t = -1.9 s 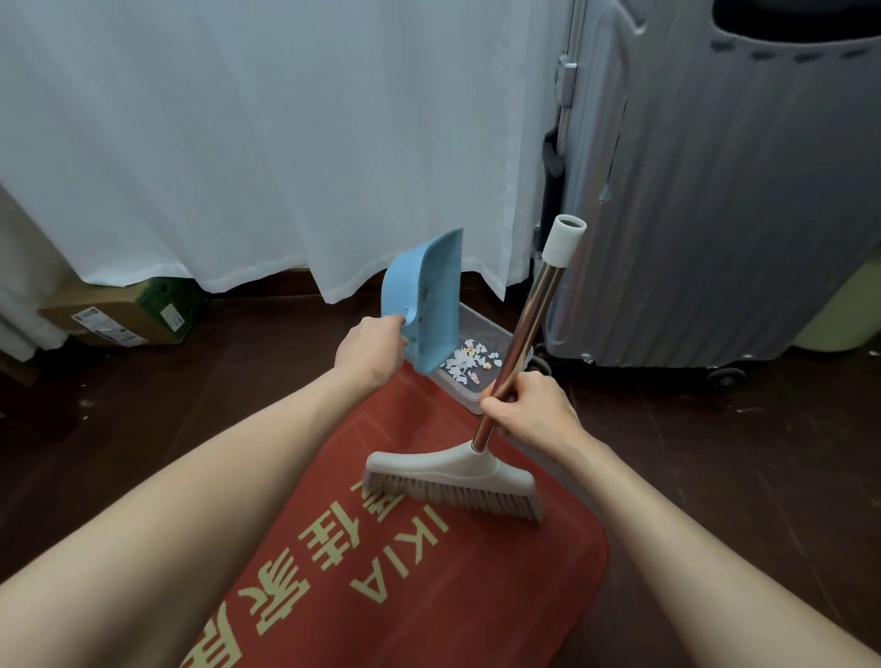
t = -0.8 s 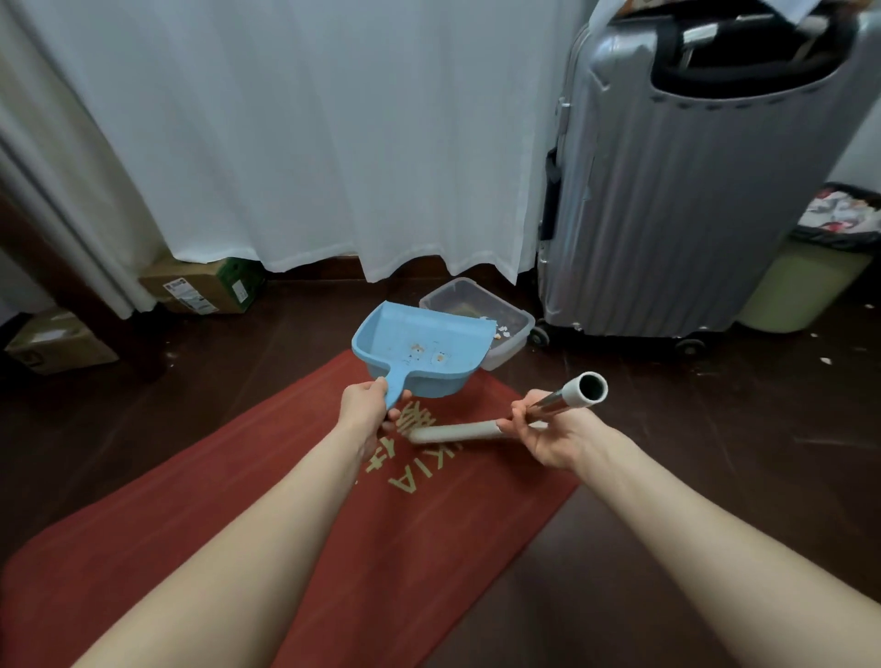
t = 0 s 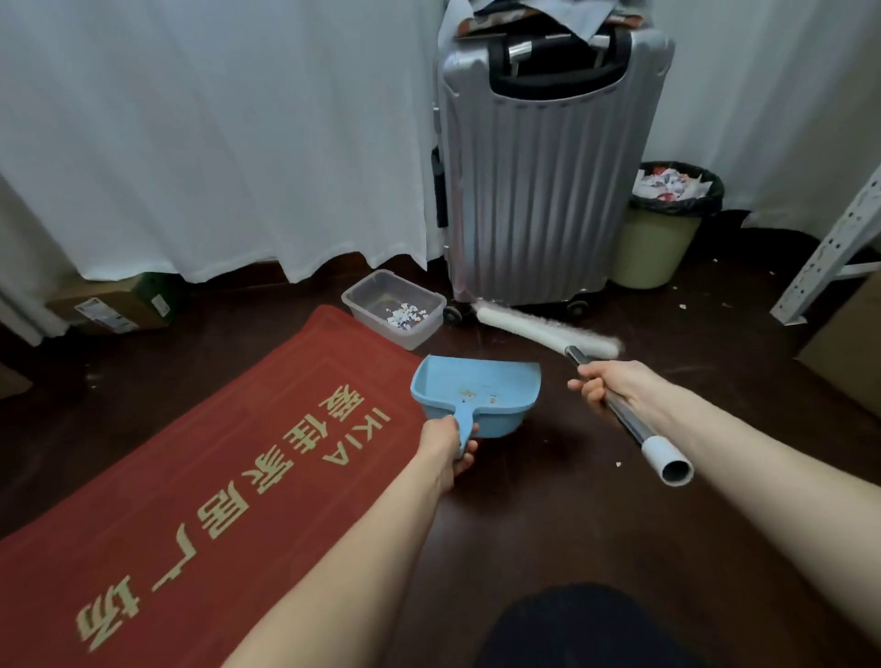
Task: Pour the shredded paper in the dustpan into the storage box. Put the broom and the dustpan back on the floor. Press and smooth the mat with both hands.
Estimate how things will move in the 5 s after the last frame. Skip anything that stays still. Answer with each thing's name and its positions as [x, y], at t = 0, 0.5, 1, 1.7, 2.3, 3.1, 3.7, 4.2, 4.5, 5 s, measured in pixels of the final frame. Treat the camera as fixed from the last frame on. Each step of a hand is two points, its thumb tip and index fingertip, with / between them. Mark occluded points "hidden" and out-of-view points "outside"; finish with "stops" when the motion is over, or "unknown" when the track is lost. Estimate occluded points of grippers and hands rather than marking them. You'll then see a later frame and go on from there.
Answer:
blue plastic dustpan: [475, 393] [498, 363] [503, 373] [524, 367] [531, 369] [531, 369] [531, 369] hidden hidden hidden
white hand broom with metal handle: [573, 351] [526, 350] [515, 366] [528, 376] [529, 376] [506, 360] [506, 360] [506, 360] [506, 360] hidden
left hand: [452, 428]/[470, 426] [535, 431]/[537, 416] [569, 437]/[559, 428] [576, 434]/[588, 424] [524, 431]/[532, 416] [310, 389]/[314, 376] [146, 472]/[154, 447] [157, 456]/[164, 434] [202, 445]/[207, 436] [141, 500]/[140, 490]
right hand: [578, 373]/[574, 381] [539, 379]/[537, 390] [530, 397]/[534, 405] [551, 399]/[554, 399] [545, 400]/[541, 384] [387, 363]/[385, 347] [229, 409]/[227, 394] [218, 402]/[215, 384] [244, 402]/[244, 390] [191, 443]/[190, 431]

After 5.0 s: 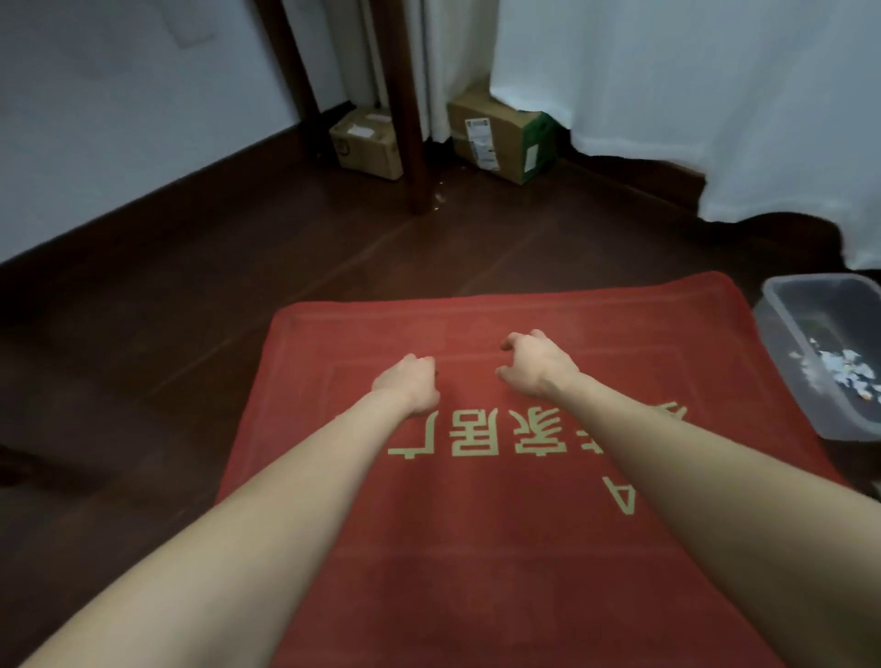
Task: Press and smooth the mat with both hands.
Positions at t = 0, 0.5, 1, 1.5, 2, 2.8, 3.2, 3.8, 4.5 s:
red mat with yellow lettering: [498, 468] [498, 468] [498, 468] [497, 465] [463, 468] [428, 474] [431, 471] [429, 461] [415, 462]
left hand: [429, 388]/[430, 368] [316, 470]/[313, 445] [420, 491]/[405, 432] [398, 508]/[394, 442] [365, 552]/[360, 498] [343, 534]/[315, 486] [365, 536]/[322, 489] [384, 536]/[344, 483] [363, 530]/[324, 475]
right hand: [501, 365]/[503, 343] [399, 414]/[401, 393] [499, 443]/[515, 401] [499, 468]/[501, 420] [464, 472]/[443, 426] [419, 450]/[389, 408] [412, 462]/[384, 409] [441, 461]/[414, 406] [424, 460]/[399, 406]

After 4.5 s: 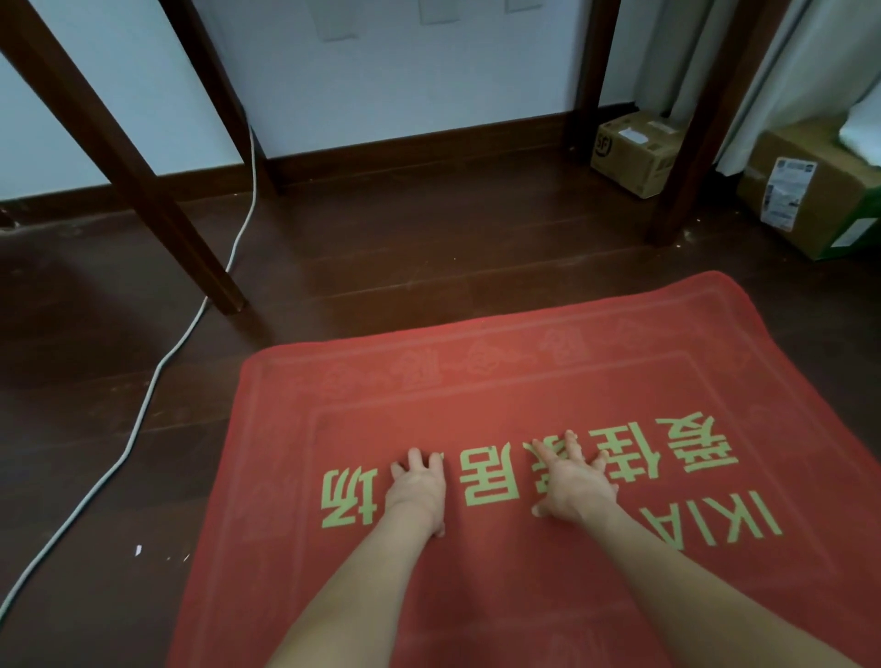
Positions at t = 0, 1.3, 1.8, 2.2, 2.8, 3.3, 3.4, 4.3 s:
red mat with yellow lettering: [523, 503] [527, 505] [528, 505] [540, 512] stops
left hand: [440, 531]/[431, 453] [440, 535]/[434, 451] [440, 532]/[435, 448] [415, 464]/[405, 407] [331, 377]/[323, 328] [301, 379]/[281, 339] [303, 371]/[280, 337] [328, 374]/[306, 344]
right hand: [534, 507]/[535, 434] [541, 511]/[540, 436] [541, 510]/[539, 434] [537, 427]/[539, 389] [501, 328]/[504, 284] [364, 346]/[388, 300] [361, 348]/[384, 305] [372, 385]/[388, 351]

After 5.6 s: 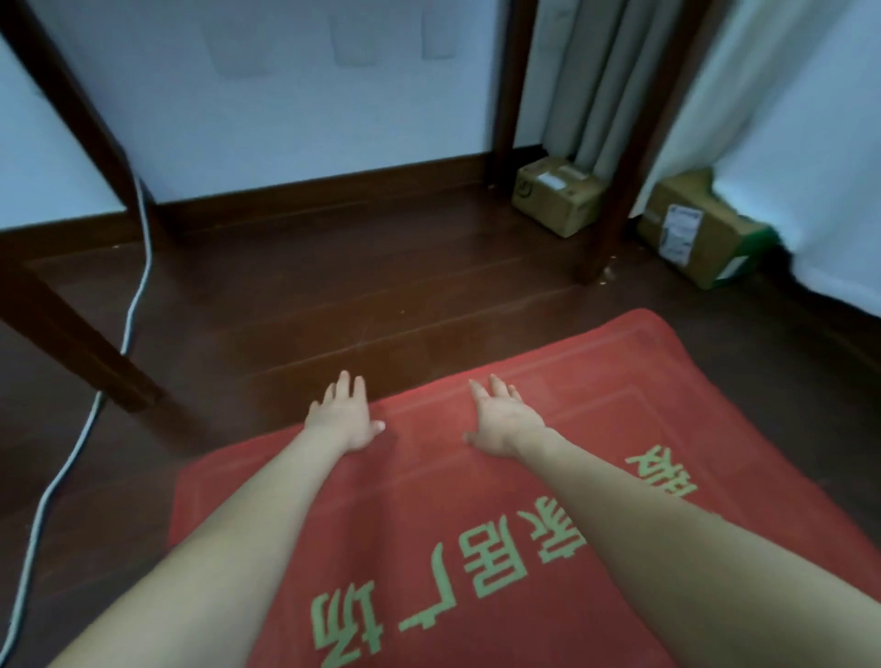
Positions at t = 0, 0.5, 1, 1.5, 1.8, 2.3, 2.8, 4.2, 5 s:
left hand: [383, 419]/[354, 370] [645, 368]/[636, 316] [678, 349]/[674, 312] [666, 359]/[664, 324] [669, 364]/[660, 337] [669, 356]/[663, 328] [697, 371]/[694, 351] [707, 369]/[706, 352] [662, 357]/[658, 330]
right hand: [463, 430]/[473, 373] [673, 381]/[683, 330] [699, 373]/[710, 336] [656, 398]/[677, 366] [645, 388]/[678, 364] [641, 389]/[674, 366] stops

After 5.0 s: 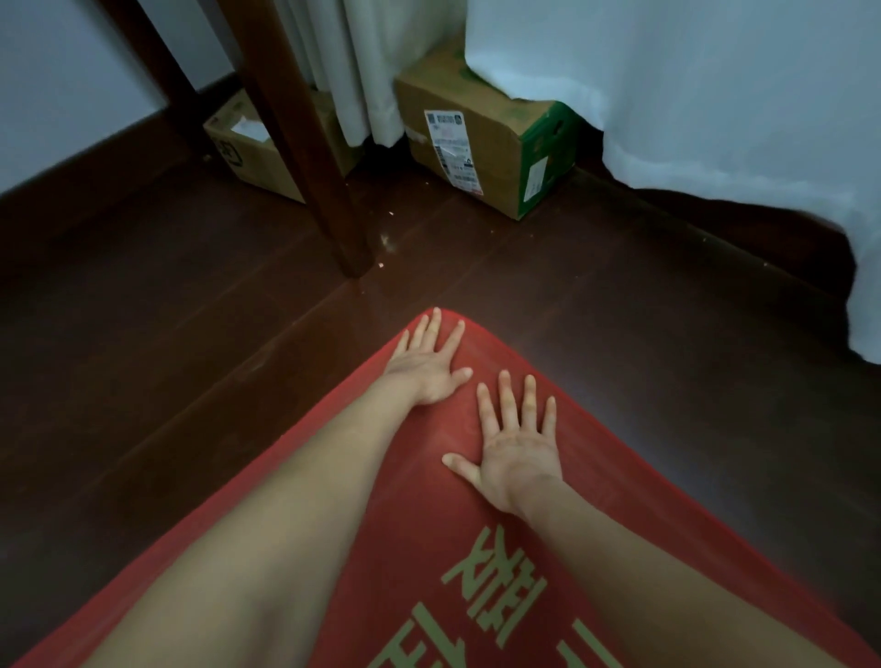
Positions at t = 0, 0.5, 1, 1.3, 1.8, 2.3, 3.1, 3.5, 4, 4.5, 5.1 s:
left hand: [468, 363]/[458, 317] [506, 374]/[501, 336] [478, 348]/[459, 305] [452, 352]/[423, 306] [498, 371]/[498, 329] [486, 363]/[469, 315] [297, 512]/[254, 421] outside outside outside outside
right hand: [445, 451]/[485, 380] [441, 449]/[485, 382] [441, 446]/[482, 376] [440, 448]/[480, 377] [441, 449]/[482, 381] [443, 466]/[480, 378] [394, 506]/[395, 421] outside/[132, 624] outside outside outside

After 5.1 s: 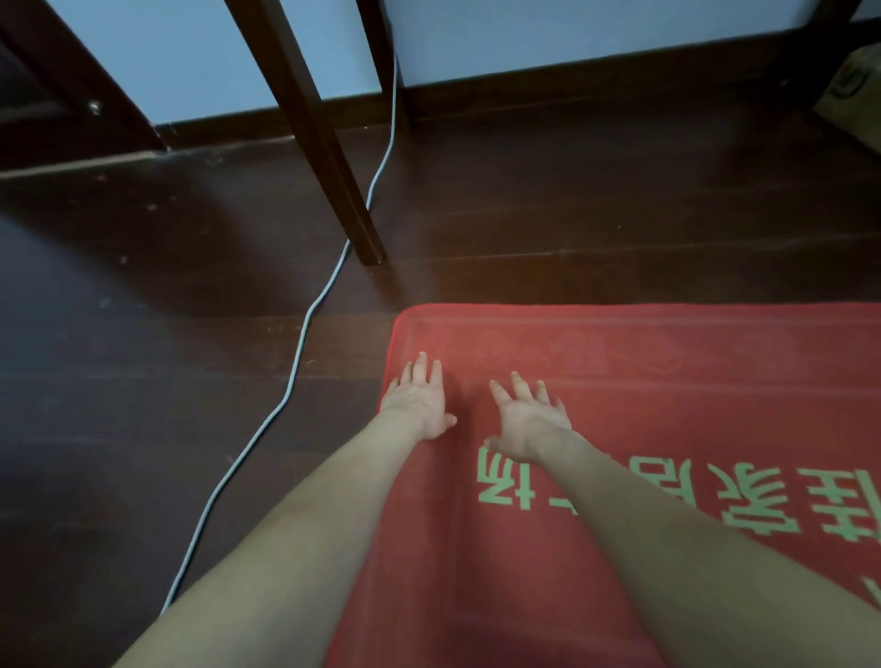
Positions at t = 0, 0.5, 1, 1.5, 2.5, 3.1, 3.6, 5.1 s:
left hand: [454, 413]/[431, 351] [475, 431]/[462, 365] [468, 441]/[454, 376] [467, 443]/[451, 378] [454, 399]/[434, 340] [448, 350]/[416, 314] [481, 350]/[458, 310] [828, 452]/[840, 385]
right hand: [486, 437]/[494, 373] [534, 474]/[530, 398] [529, 484]/[521, 404] [528, 486]/[520, 406] [457, 424]/[472, 362] [457, 429]/[473, 367] [463, 435]/[471, 362] [830, 527]/[864, 470]

